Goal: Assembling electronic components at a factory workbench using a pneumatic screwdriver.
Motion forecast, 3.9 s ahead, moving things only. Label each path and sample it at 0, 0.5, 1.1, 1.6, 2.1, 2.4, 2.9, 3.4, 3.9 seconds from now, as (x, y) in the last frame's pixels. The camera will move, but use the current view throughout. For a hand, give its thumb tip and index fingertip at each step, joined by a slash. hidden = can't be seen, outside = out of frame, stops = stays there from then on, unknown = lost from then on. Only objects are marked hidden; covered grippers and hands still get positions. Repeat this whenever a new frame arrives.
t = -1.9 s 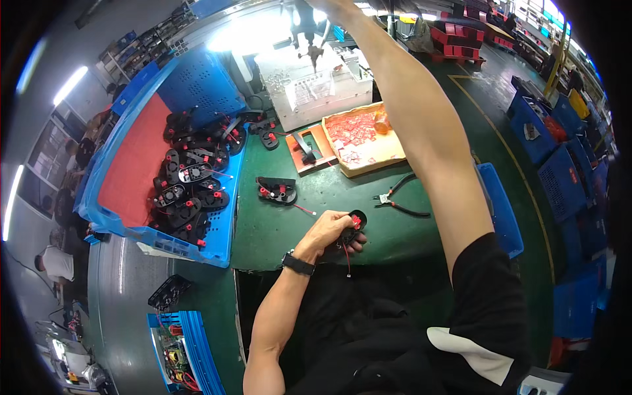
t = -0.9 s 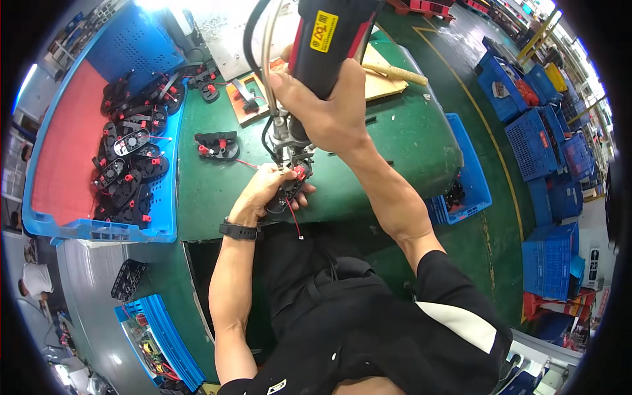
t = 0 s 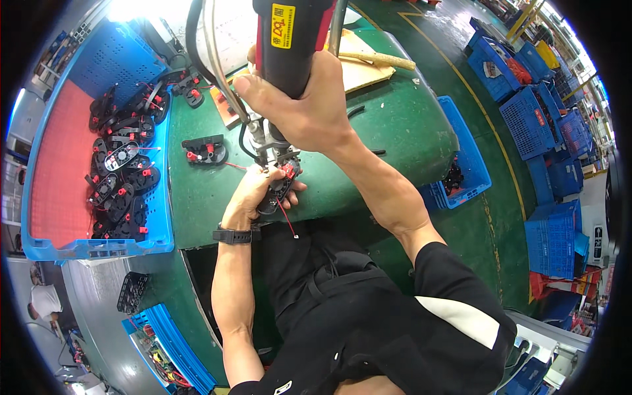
black and red pneumatic screwdriver: (286, 67) (288, 70) (275, 74) outside outside outside outside hidden hidden
black oval housing with red wire: (278, 191) (277, 190) (278, 193) (293, 185) (464, 120) hidden hidden hidden hidden
black oval housing with red wire: (203, 142) (203, 142) (203, 142) (203, 142) (203, 142) (214, 154) (211, 148) (267, 179) (269, 185)
left hand: (284, 171)/(295, 171) (284, 170)/(296, 170) (285, 176)/(294, 178) (296, 177)/(294, 168) (197, 128)/(185, 122) (210, 142)/(202, 133) (229, 153)/(209, 133) (288, 186)/(280, 168) (290, 182)/(293, 173)
right hand: (236, 82)/(253, 74) (236, 83)/(254, 74) (236, 92)/(249, 84) (296, 146)/(296, 124) (467, 122)/(458, 122) (333, 82)/(330, 76) (301, 88)/(301, 85) (289, 165)/(289, 165) (294, 170)/(293, 167)

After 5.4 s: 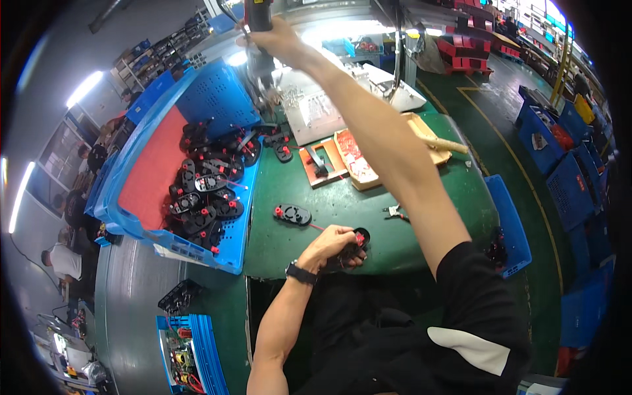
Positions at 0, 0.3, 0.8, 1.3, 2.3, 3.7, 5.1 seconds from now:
black and red pneumatic screwdriver: (260, 44) (307, 67) (379, 127) (386, 166) (378, 172) (393, 136) hidden
black-handled cutting pliers: (399, 212) (399, 212) (399, 212) (399, 212) (399, 212) (399, 212) (387, 246)
small red plastic clip: (359, 238) (360, 241) (360, 238) (355, 240) (355, 242) (356, 246) (362, 251)
right hand: (244, 37)/(251, 35) (282, 34)/(282, 22) (354, 64)/(354, 50) (355, 166)/(363, 147) (341, 186)/(349, 168) (377, 156)/(386, 125) (389, 251)/(386, 239)

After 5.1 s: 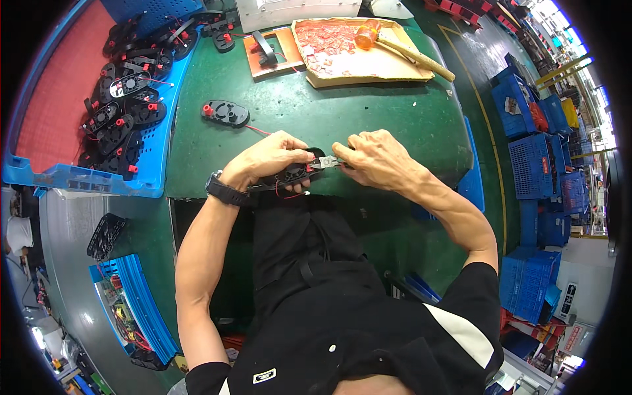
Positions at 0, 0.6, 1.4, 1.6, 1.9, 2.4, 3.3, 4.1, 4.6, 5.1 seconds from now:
black and red pneumatic screwdriver: hidden hidden outside outside (376, 9) (356, 34) (343, 38) outside outside outside
black-handled cutting pliers: (344, 161) (368, 130) stops
black oval housing with red wire: (297, 169) (298, 166) (305, 168) (290, 169) (292, 157) (295, 163) (296, 166) (453, 130) hidden hidden
black oval housing with red wire: (225, 113) (225, 113) (225, 113) (225, 113) (225, 113) (225, 113) (225, 113) (225, 113) (227, 105) (234, 139)
small red plastic clip: (312, 163) (311, 159) (322, 162) (305, 158) (306, 147) (310, 150) (310, 156) hidden hidden hidden
left hand: (313, 155)/(314, 167) (311, 153)/(313, 164) (323, 154)/(321, 167) (306, 150)/(306, 163) (304, 140)/(310, 153) (301, 144)/(308, 156) (301, 157)/(308, 157) (258, 108)/(244, 88) (237, 117)/(227, 87) (234, 136)/(246, 115)
right hand: (346, 167)/(343, 151) (356, 142)/(361, 121) unknown

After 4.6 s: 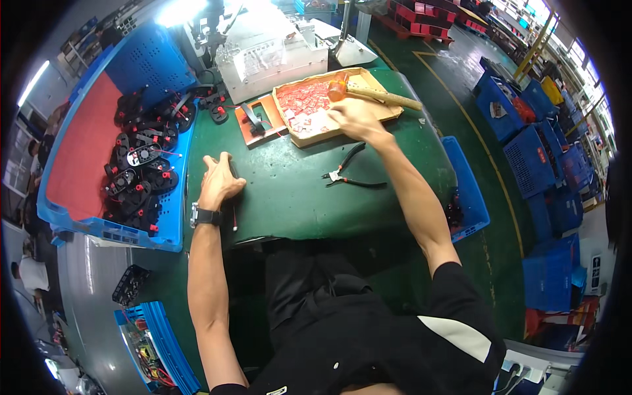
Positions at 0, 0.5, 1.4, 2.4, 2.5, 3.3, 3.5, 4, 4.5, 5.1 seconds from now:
black and red pneumatic screwdriver: (214, 16) (214, 16) (214, 16) (214, 16) (214, 16) (285, 73) (274, 97) (272, 109) (262, 116) (312, 41)
black oval housing with red wire: (228, 172) (235, 201) (257, 205) (257, 207) (259, 208) (251, 207) (254, 209) (257, 209) (258, 210) (266, 210)
left hand: (238, 181)/(226, 156) (236, 199)/(244, 179) (261, 195)/(274, 189) (264, 196)/(280, 198) (265, 196)/(281, 199) (261, 194)/(280, 198) (263, 193)/(280, 196) (263, 194)/(276, 196) (263, 199)/(275, 194) (274, 205)/(284, 193)
right hand: (328, 113)/(334, 112) (311, 115)/(312, 113) (269, 188)/(271, 186) (275, 80)/(278, 79) (274, 56)/(279, 56) (228, 73)/(239, 53) (229, 111)/(238, 86) (227, 121)/(238, 101) (225, 132)/(239, 115) (293, 96)/(311, 58)

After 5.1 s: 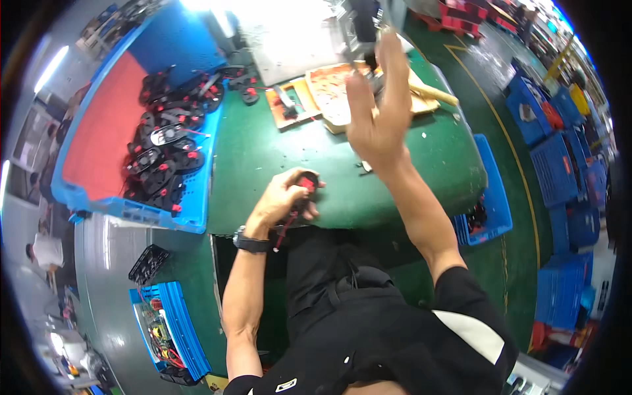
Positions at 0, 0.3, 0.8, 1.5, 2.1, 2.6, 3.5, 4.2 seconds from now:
black oval housing with red wire: (299, 196) (350, 190) hidden hidden hidden hidden hidden hidden
black oval housing with red wire: hidden hidden (186, 152) (293, 166) (301, 174) (296, 178) (310, 185) (313, 188)
left hand: (306, 191)/(317, 179) (333, 185)/(330, 164) (186, 155)/(185, 147) (280, 159)/(295, 152) (304, 171)/(309, 156) (310, 171)/(314, 158) (317, 179)/(326, 166) (316, 173)/(327, 174)
right hand: (341, 79)/(362, 42) (371, 169)/(367, 165) (473, 138)/(471, 135) (363, 123)/(363, 119) (347, 121)/(346, 114) (356, 101)/(357, 99) (323, 169)/(321, 169) (325, 174)/(325, 169)

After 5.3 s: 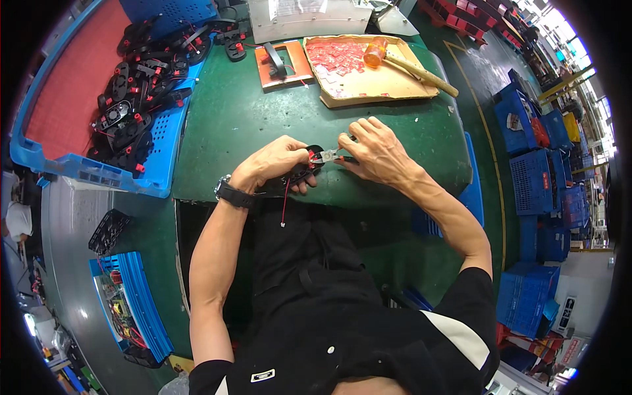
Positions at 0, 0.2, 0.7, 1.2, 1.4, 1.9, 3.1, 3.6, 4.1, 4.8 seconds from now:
black and red pneumatic screwdriver: outside outside outside outside outside outside (331, 52) (344, 40) outside outside
black-handled cutting pliers: (346, 155) (346, 157) (349, 158) (365, 131) stops
black oval housing with red wire: (300, 166) (302, 168) (301, 168) (299, 169) (296, 166) (298, 155) (288, 162) (291, 159) (333, 169) hidden
small red plastic clip: (312, 156) (313, 157) (312, 160) (310, 162) (306, 159) (308, 145) (302, 146) (302, 147) hidden hidden
left hand: (309, 159)/(318, 166) (310, 159)/(317, 168) (308, 162)/(317, 169) (305, 162)/(313, 171) (307, 157)/(313, 168) (304, 145)/(316, 152) (300, 143)/(311, 149) (299, 149)/(310, 152) (330, 171)/(336, 130) (160, 92)/(147, 89)
right hand: (344, 161)/(346, 143) (342, 162)/(345, 145) (345, 164)/(349, 142) (342, 6)/outside unknown

